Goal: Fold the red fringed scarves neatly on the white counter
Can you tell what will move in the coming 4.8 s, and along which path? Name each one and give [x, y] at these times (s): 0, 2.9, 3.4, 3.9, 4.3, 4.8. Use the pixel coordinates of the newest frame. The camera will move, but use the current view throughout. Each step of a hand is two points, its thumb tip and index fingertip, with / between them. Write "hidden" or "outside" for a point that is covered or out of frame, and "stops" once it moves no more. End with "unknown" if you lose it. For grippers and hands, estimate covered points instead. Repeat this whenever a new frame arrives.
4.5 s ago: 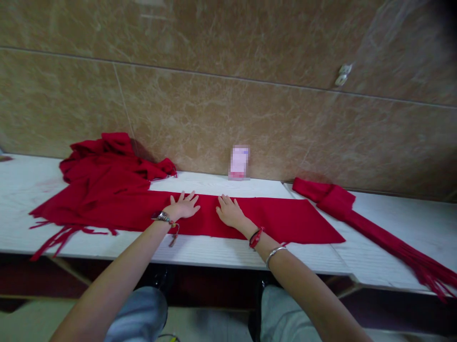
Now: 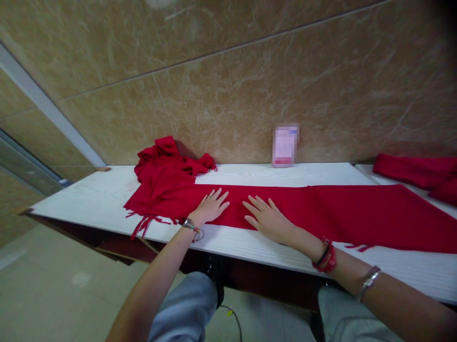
long red fringed scarf: [234, 206] [225, 206] [222, 206] [225, 206] [242, 207] [251, 204]
left hand: [227, 203]/[227, 193] [133, 167]/[129, 163] [171, 186]/[175, 178] unknown

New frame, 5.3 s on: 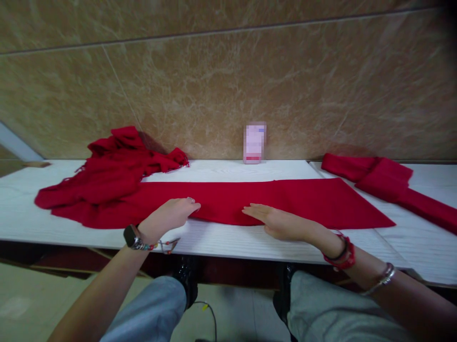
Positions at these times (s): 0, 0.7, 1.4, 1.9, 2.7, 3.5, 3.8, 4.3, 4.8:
long red fringed scarf: [218, 201] [217, 199] [215, 201] [213, 204] [219, 203] [235, 203] [232, 202] [232, 202] [220, 202]
right hand: [266, 223]/[241, 212] [252, 215]/[236, 208] [249, 223]/[233, 219] [227, 237]/[216, 220] [252, 193]/[252, 182] [268, 197]/[264, 184] [312, 193]/[301, 190] [256, 201]/[253, 184] [233, 210]/[231, 195]

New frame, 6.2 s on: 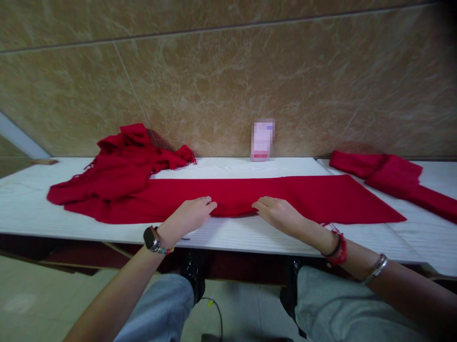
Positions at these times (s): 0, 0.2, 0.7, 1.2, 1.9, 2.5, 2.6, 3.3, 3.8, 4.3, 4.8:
left hand: [205, 210]/[213, 208] [209, 210]/[216, 211] [217, 210]/[222, 210] [225, 210]/[230, 212] [229, 211]/[239, 213] [249, 224]/[250, 217] [250, 217]/[251, 212] [257, 202]/[263, 195] [248, 194]/[249, 183] [244, 199]/[245, 187] [256, 214]/[267, 214]
right hand: [259, 209]/[255, 211] [264, 209]/[257, 210] [268, 208]/[268, 210] [270, 209]/[267, 210] [271, 212]/[266, 214] [272, 220]/[265, 223] [272, 218]/[265, 222] [274, 219]/[261, 218] [270, 208]/[261, 198] [275, 202]/[270, 188] [291, 219]/[278, 215]

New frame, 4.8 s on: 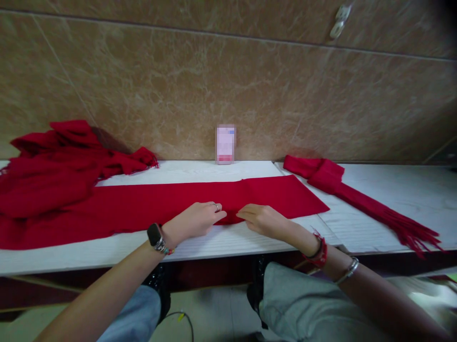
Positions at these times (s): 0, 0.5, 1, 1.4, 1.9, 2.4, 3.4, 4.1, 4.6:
left hand: [214, 220]/[225, 218] [220, 215]/[225, 215] [223, 215]/[225, 216] [224, 217]/[229, 219] [225, 237]/[232, 224] [213, 207]/[211, 193] [189, 190]/[183, 182] unknown
right hand: [246, 222]/[236, 219] [246, 212]/[236, 207] [243, 215]/[238, 215] [245, 215]/[240, 219] [248, 218]/[238, 219] [231, 202]/[228, 190] [285, 182]/[284, 175] [293, 194]/[286, 189] [201, 228]/[199, 217]

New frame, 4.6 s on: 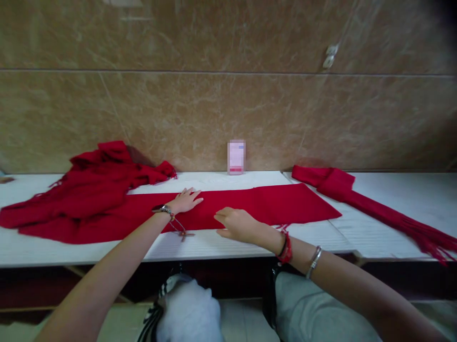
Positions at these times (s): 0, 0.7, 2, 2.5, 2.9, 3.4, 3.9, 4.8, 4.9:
long red fringed scarf: [206, 210] [199, 212] [197, 212] [198, 205] [222, 173] [287, 179] [290, 195] [263, 196] [263, 195]
left hand: [203, 199]/[201, 191] [199, 195]/[201, 193] [200, 193]/[201, 194] [202, 185]/[201, 187] [227, 154]/[225, 157] [294, 149]/[292, 152] [304, 177]/[303, 174] [247, 205]/[261, 202] [247, 206]/[261, 202]
right hand: [218, 230]/[216, 220] [208, 230]/[200, 229] [201, 228]/[201, 231] [202, 220]/[200, 223] [238, 183]/[235, 187] [333, 182]/[326, 185] [337, 206]/[327, 205] [327, 206]/[313, 203] [322, 206]/[309, 203]

